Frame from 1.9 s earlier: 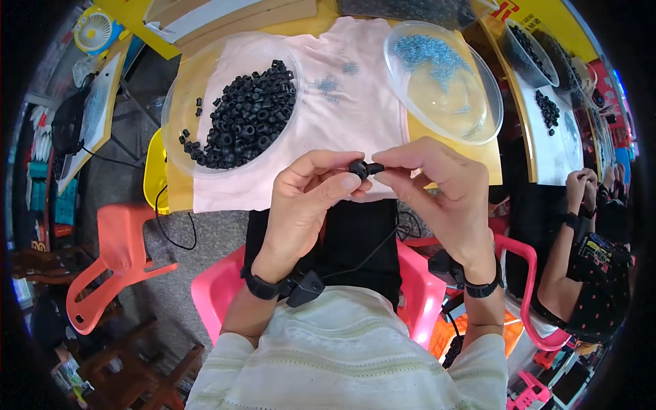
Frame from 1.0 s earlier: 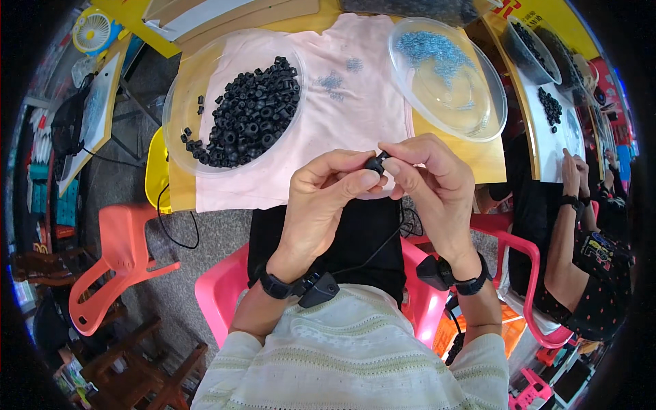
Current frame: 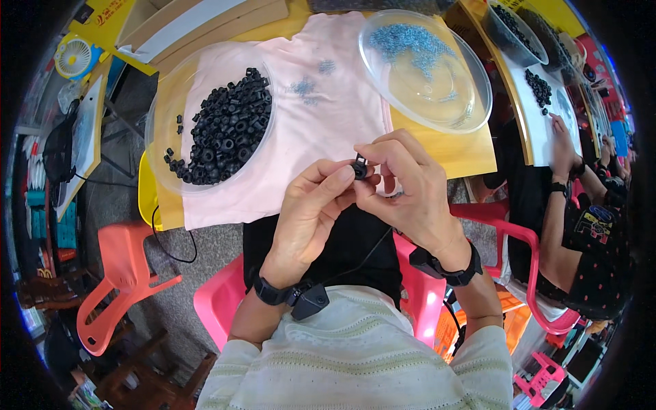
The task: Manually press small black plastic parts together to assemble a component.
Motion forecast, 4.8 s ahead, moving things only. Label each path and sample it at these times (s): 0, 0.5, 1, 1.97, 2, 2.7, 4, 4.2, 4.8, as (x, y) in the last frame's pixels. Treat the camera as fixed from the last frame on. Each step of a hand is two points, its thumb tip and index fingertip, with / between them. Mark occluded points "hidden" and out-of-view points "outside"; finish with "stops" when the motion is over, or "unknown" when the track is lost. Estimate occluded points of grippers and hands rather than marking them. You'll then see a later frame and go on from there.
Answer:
black plastic barrel housing: (359, 170) (351, 164) (358, 160) (344, 167) (342, 168) (396, 28) hidden hidden hidden
black plastic plunger insert: (361, 160) (353, 156) (359, 153) hidden hidden (397, 25) hidden hidden hidden
left hand: (344, 171)/(353, 169) (338, 165)/(346, 160) (348, 159)/(356, 152) (341, 164)/(353, 165) (339, 164)/(351, 165) (283, 162)/(306, 165) (190, 145)/(188, 134) (209, 162)/(203, 148) (211, 163)/(202, 146)
right hand: (364, 184)/(364, 153) (358, 177)/(359, 149) (366, 173)/(367, 143) (345, 177)/(354, 162) (344, 179)/(354, 164) (387, 46)/(399, 33) (320, 111)/(321, 101) (320, 110)/(322, 103) (348, 130)/(346, 125)

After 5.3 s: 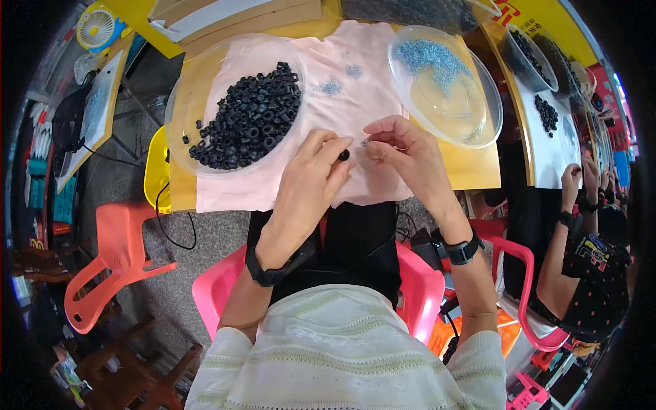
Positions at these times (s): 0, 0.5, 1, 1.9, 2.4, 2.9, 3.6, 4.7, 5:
small metal spring: (365, 143) (362, 143) (364, 137) (366, 131) (362, 128) (369, 129) (370, 133) (369, 126) (369, 127)
left hand: (345, 162)/(349, 140) (356, 151)/(358, 139) (361, 144)/(362, 129) (356, 143)/(358, 130) (359, 138)/(356, 120) (364, 137)/(368, 118) (366, 142)/(369, 121) (358, 131)/(363, 119) (358, 131)/(358, 121)
right hand: (374, 145)/(371, 133) (372, 145)/(368, 134) (376, 139)/(370, 145) (375, 127)/(370, 134) (374, 131)/(369, 133) (382, 125)/(375, 137) (381, 125)/(376, 137) (380, 124)/(375, 131) (379, 131)/(373, 132)

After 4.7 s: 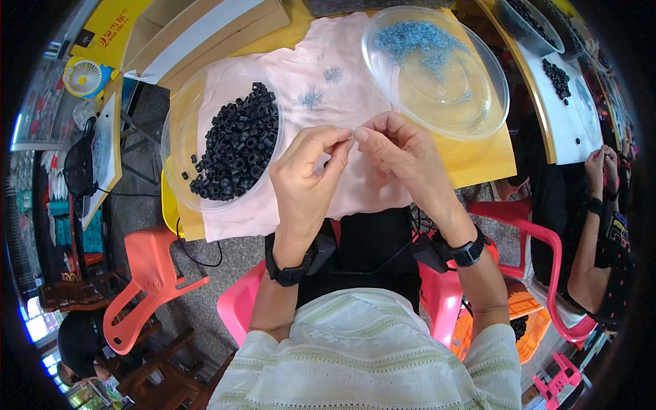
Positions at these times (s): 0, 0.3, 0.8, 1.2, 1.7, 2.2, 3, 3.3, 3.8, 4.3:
black plastic barrel housing: (329, 167) (329, 167) (329, 167) (329, 167) (329, 167) (337, 174) (341, 201) (340, 209) (338, 207) (317, 196)
small metal spring: (353, 135) (353, 136) (342, 140) (352, 186) (358, 185) hidden hidden hidden (344, 201) (322, 194)
left hand: (343, 143)/(344, 129) (343, 143)/(341, 131) (335, 146)/(332, 138) (345, 194)/(346, 184) (330, 194)/(331, 185) (338, 180)/(333, 166) (341, 216)/(339, 173) (341, 218)/(334, 189) (336, 218)/(340, 193) (310, 202)/(317, 189)
right hand: (363, 133)/(361, 138) (363, 140)/(359, 141) (366, 139)/(362, 126) (360, 192)/(357, 181) (372, 188)/(367, 181) (572, 103)/(564, 89) (566, 119)/(558, 93) (399, 201)/(394, 190) (362, 214)/(358, 199) (324, 168)/(305, 148)

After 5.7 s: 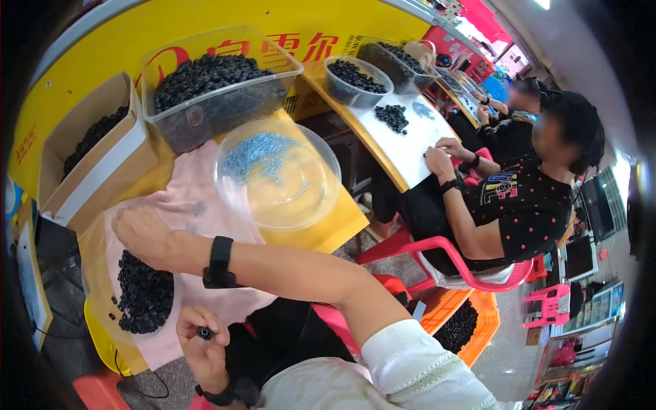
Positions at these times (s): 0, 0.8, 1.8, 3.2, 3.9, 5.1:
black plastic barrel housing: (205, 333) (224, 302) (218, 296) (228, 282) (232, 279) (256, 281)
black plastic plunger insert: hidden (234, 217) (225, 283) (236, 269) (231, 272) (254, 273)
small metal spring: (205, 332) (225, 301) (220, 294) hidden hidden hidden
left hand: (201, 335)/(199, 321) (223, 311)/(219, 293) (222, 304)/(209, 288) (230, 292)/(222, 276) (233, 291)/(227, 276) (247, 285)/(250, 281)
right hand: (131, 239)/(132, 235) (235, 226)/(226, 203) (231, 283)/(225, 268) (247, 274)/(238, 262) (247, 283)/(237, 268) (261, 289)/(257, 269)

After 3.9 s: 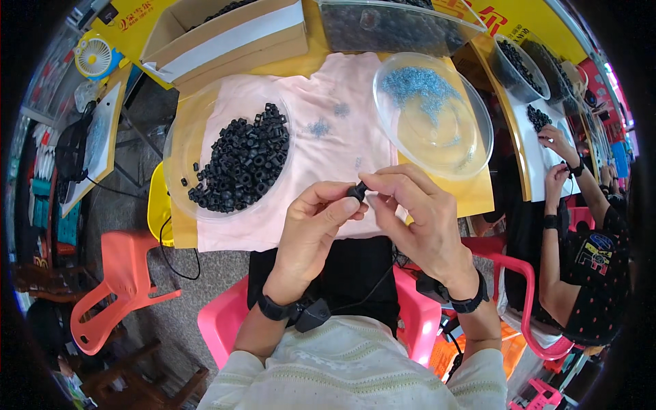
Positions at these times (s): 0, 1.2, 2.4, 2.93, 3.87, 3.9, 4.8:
black plastic barrel housing: (356, 194) (379, 208) (380, 212) (374, 208) (365, 211) (364, 212) (348, 206)
black plastic plunger insert: (363, 186) (381, 200) (383, 204) (376, 202) (365, 207) (365, 208) (351, 205)
left hand: (349, 207)/(350, 189) (366, 209)/(370, 206) (367, 209)/(372, 208) (361, 206)/(367, 204) (352, 213)/(356, 208) (352, 213)/(356, 209) (346, 214)/(346, 198)
right hand: (372, 206)/(373, 184) (378, 220)/(388, 197) (382, 224)/(391, 202) (377, 221)/(385, 201) (364, 223)/(372, 206) (364, 224)/(371, 207) (370, 192)/(378, 163)

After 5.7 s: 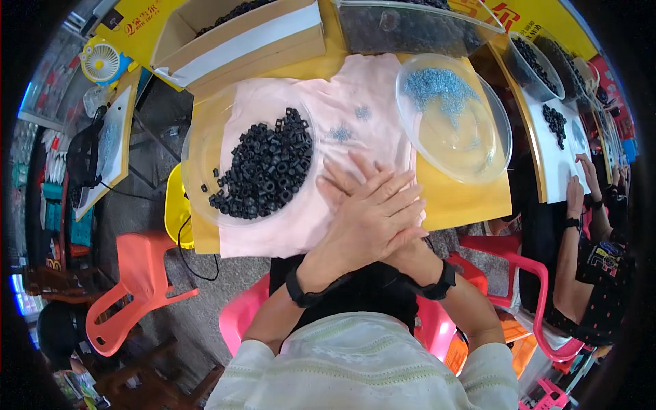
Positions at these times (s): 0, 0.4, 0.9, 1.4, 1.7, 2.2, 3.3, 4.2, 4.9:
black plastic barrel housing: hidden hidden hidden hidden hidden hidden hidden (405, 217) (375, 214)
black plastic plunger insert: hidden hidden hidden hidden hidden hidden hidden (407, 215) (377, 215)
left hand: (413, 229)/(421, 204) (375, 206)/(374, 183) (419, 233)/(422, 204) (418, 243)/(417, 214) (415, 241)/(420, 215) (409, 227)/(414, 204) (411, 231)/(415, 201) (397, 226)/(399, 202) (361, 217)/(356, 186)

